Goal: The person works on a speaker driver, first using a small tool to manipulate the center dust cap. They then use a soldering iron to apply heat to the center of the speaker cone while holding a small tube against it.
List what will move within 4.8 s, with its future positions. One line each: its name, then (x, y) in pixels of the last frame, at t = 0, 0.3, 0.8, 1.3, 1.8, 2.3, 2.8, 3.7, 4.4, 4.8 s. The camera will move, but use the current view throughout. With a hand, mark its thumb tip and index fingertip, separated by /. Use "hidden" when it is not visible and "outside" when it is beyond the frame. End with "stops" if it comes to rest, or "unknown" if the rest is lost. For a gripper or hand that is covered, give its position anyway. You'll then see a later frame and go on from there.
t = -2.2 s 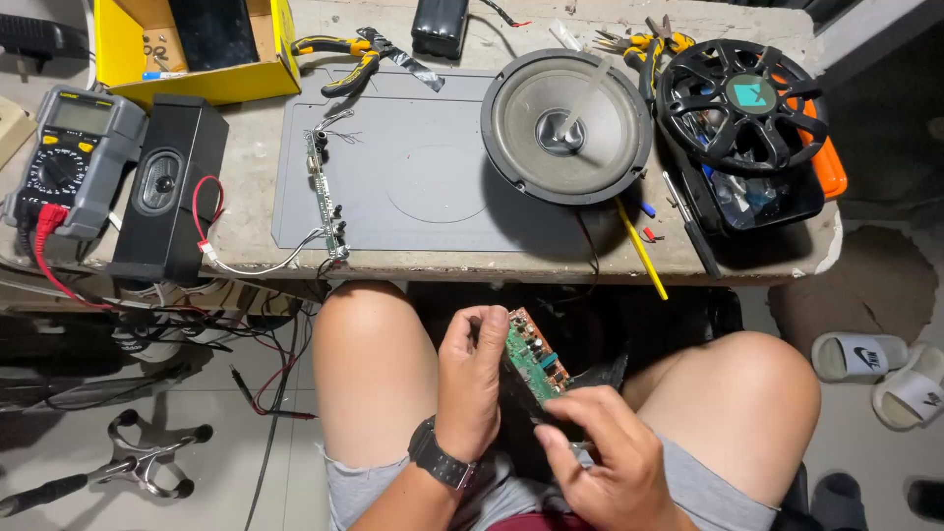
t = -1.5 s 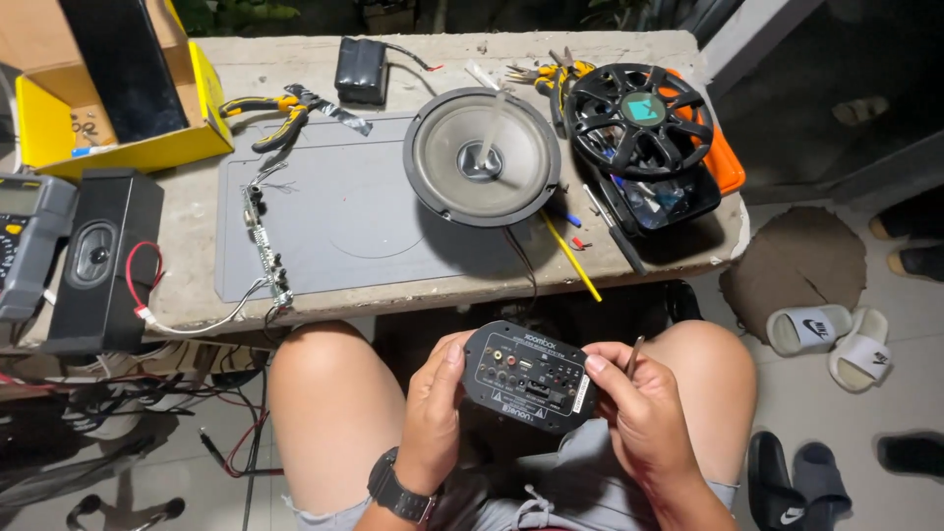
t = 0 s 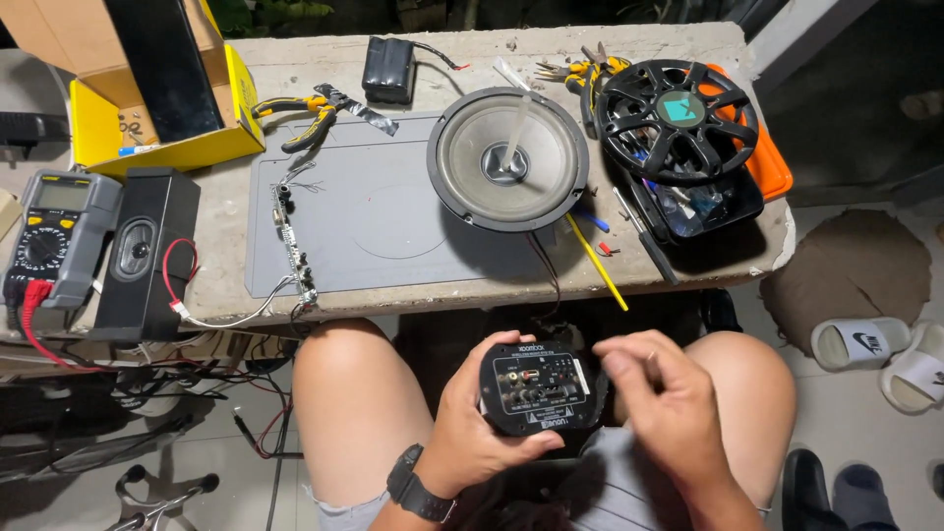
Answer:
black amplifier panel with green circuit board: (537, 389) (539, 396) (540, 408) (541, 406) (555, 402) (546, 399) (545, 403) (535, 406) (525, 393) (525, 390)
thin metal hand tool: hidden (584, 407) (574, 399) (579, 396) (614, 384) (586, 420) (594, 424) (637, 308) (610, 207) (619, 220)
left hand: (557, 441)/(518, 337) (571, 449)/(536, 346) (574, 451)/(538, 360) (574, 455)/(543, 362) (575, 458)/(546, 345) (567, 450)/(546, 352) (565, 454)/(543, 354) (537, 465)/(522, 349) (537, 451)/(513, 339) (540, 454)/(519, 339)
right hand: (615, 356)/(598, 355) (557, 405)/(550, 398) (558, 399)/(554, 405) (558, 402)/(557, 404) (603, 388)/(611, 422) (556, 417)/(552, 400) (559, 417)/(571, 421) (652, 332)/(630, 297) (614, 243)/(612, 232) (613, 216)/(604, 208)

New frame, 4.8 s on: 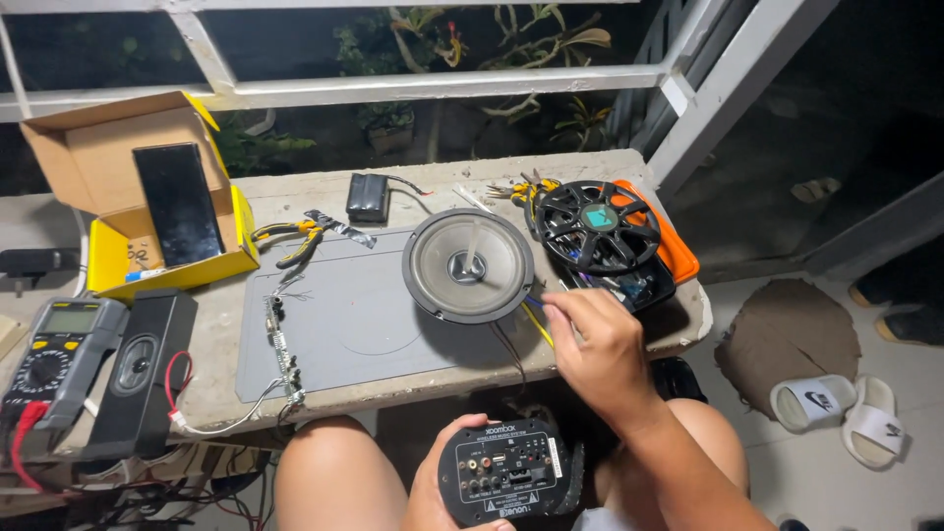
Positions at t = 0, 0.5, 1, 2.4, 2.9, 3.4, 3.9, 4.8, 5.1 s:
black amplifier panel with green circuit board: (500, 472) (389, 390) (357, 311) stops
black speaker enclosure: (553, 420) (553, 420) (553, 420) (553, 420) (553, 420) (535, 433) (530, 410) (533, 420) hidden
left hand: (513, 528)/(488, 420) (427, 423)/(345, 368) (368, 330)/(367, 290) (462, 414)/(436, 313) (456, 462)/(454, 456) (474, 460)/(478, 468) (478, 416)/(458, 390) (473, 388)/(468, 358) (465, 314)/(403, 277)
right hand: (553, 307)/(544, 301) (496, 353)/(483, 334) (477, 395)/(466, 378) (500, 413)/(491, 341) (581, 430)/(586, 435) (561, 395)/(569, 386) (551, 363)/(569, 359) (566, 374)/(550, 372) (505, 258)/(486, 238)

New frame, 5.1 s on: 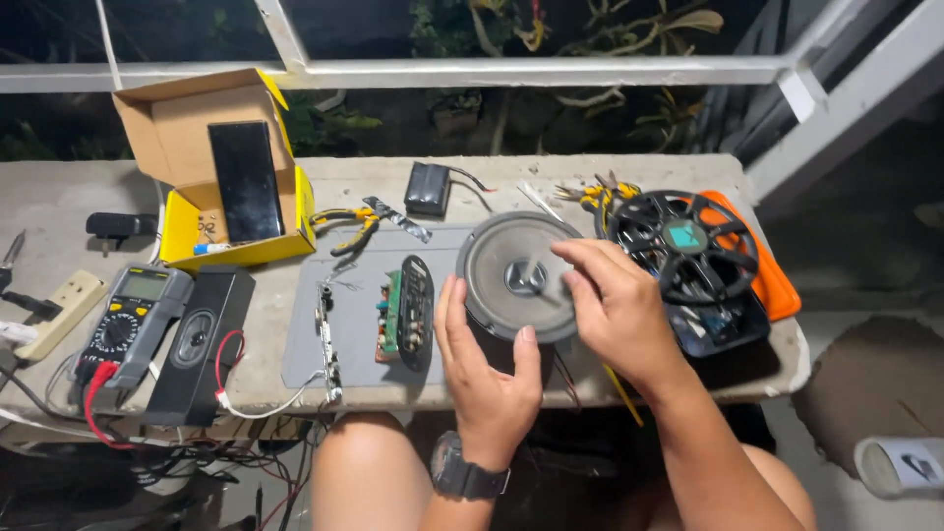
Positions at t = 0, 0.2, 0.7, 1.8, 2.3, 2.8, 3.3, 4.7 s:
left hand: (522, 330)/(460, 283) (496, 306)/(458, 258) (493, 303)/(474, 260) stops
right hand: (573, 272)/(555, 248) (535, 276)/(525, 262) (530, 278)/(524, 265) (533, 272)/(529, 267) (534, 272)/(531, 268) (530, 277)/(527, 274) (534, 273)/(529, 270) (533, 270)/(531, 272)

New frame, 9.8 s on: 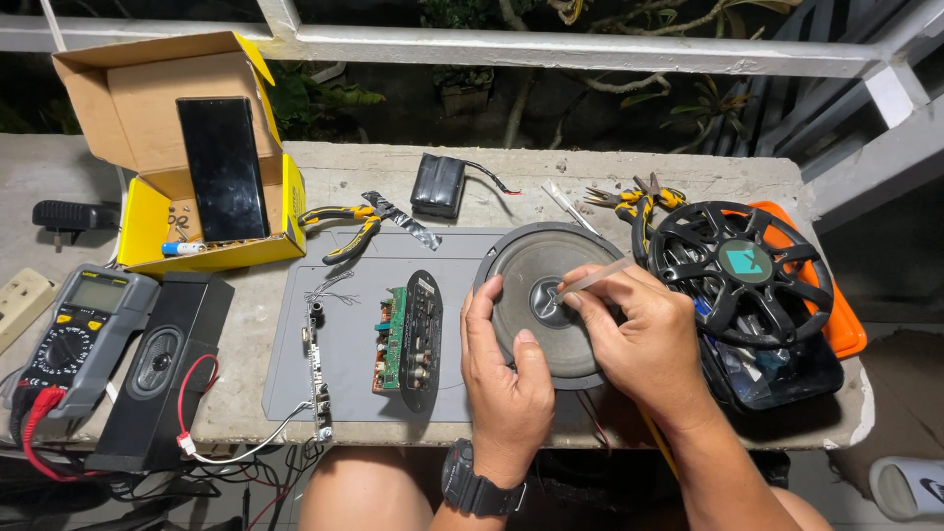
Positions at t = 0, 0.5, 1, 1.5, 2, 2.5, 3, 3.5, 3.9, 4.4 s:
round gray speaker driver: (552, 304) (551, 303) (552, 304) (551, 307) (541, 326) stops
translucent glue stick: (593, 279) (595, 280) (581, 273) (562, 284) (562, 284) (556, 294) (570, 301) stops
left hand: (520, 339)/(496, 283) (520, 339)/(496, 282) (520, 339)/(494, 283) (514, 341)/(485, 292) (524, 384)/(469, 333) (548, 386)/(525, 329) (543, 380)/(527, 331) stops
right hand: (568, 293)/(566, 296) (569, 294)/(565, 290) (608, 286)/(569, 262) (591, 303)/(582, 278) (567, 320)/(547, 290) (553, 321)/(549, 312) (557, 316)/(556, 324) stops

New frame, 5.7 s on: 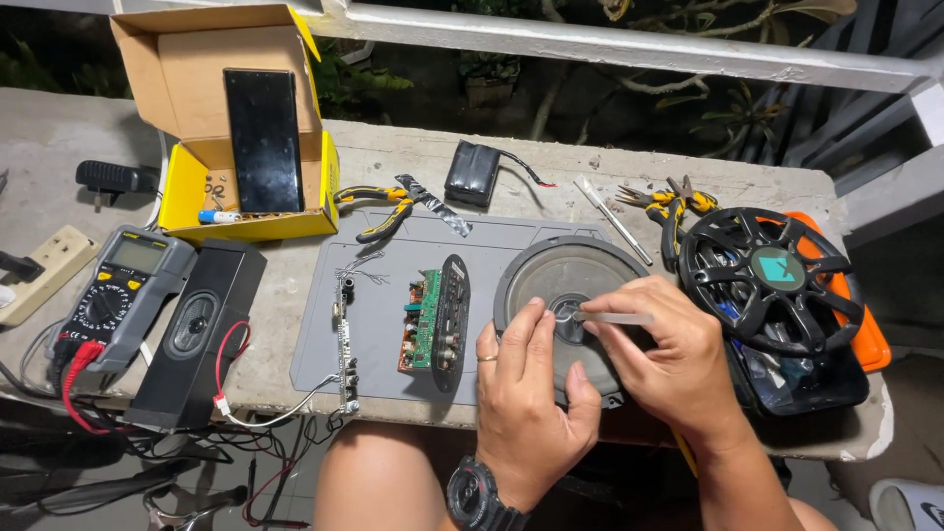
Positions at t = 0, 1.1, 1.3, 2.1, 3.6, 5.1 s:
left hand: (576, 371)/(551, 316) (575, 371)/(552, 318) (575, 371)/(552, 316) (576, 370)/(553, 316) (574, 372)/(552, 318) (540, 352)/(502, 296)
right hand: (588, 318)/(586, 313) (593, 320)/(590, 313) (593, 318)/(591, 312) (594, 320)/(591, 312) (594, 321)/(590, 314) (638, 315)/(604, 280)

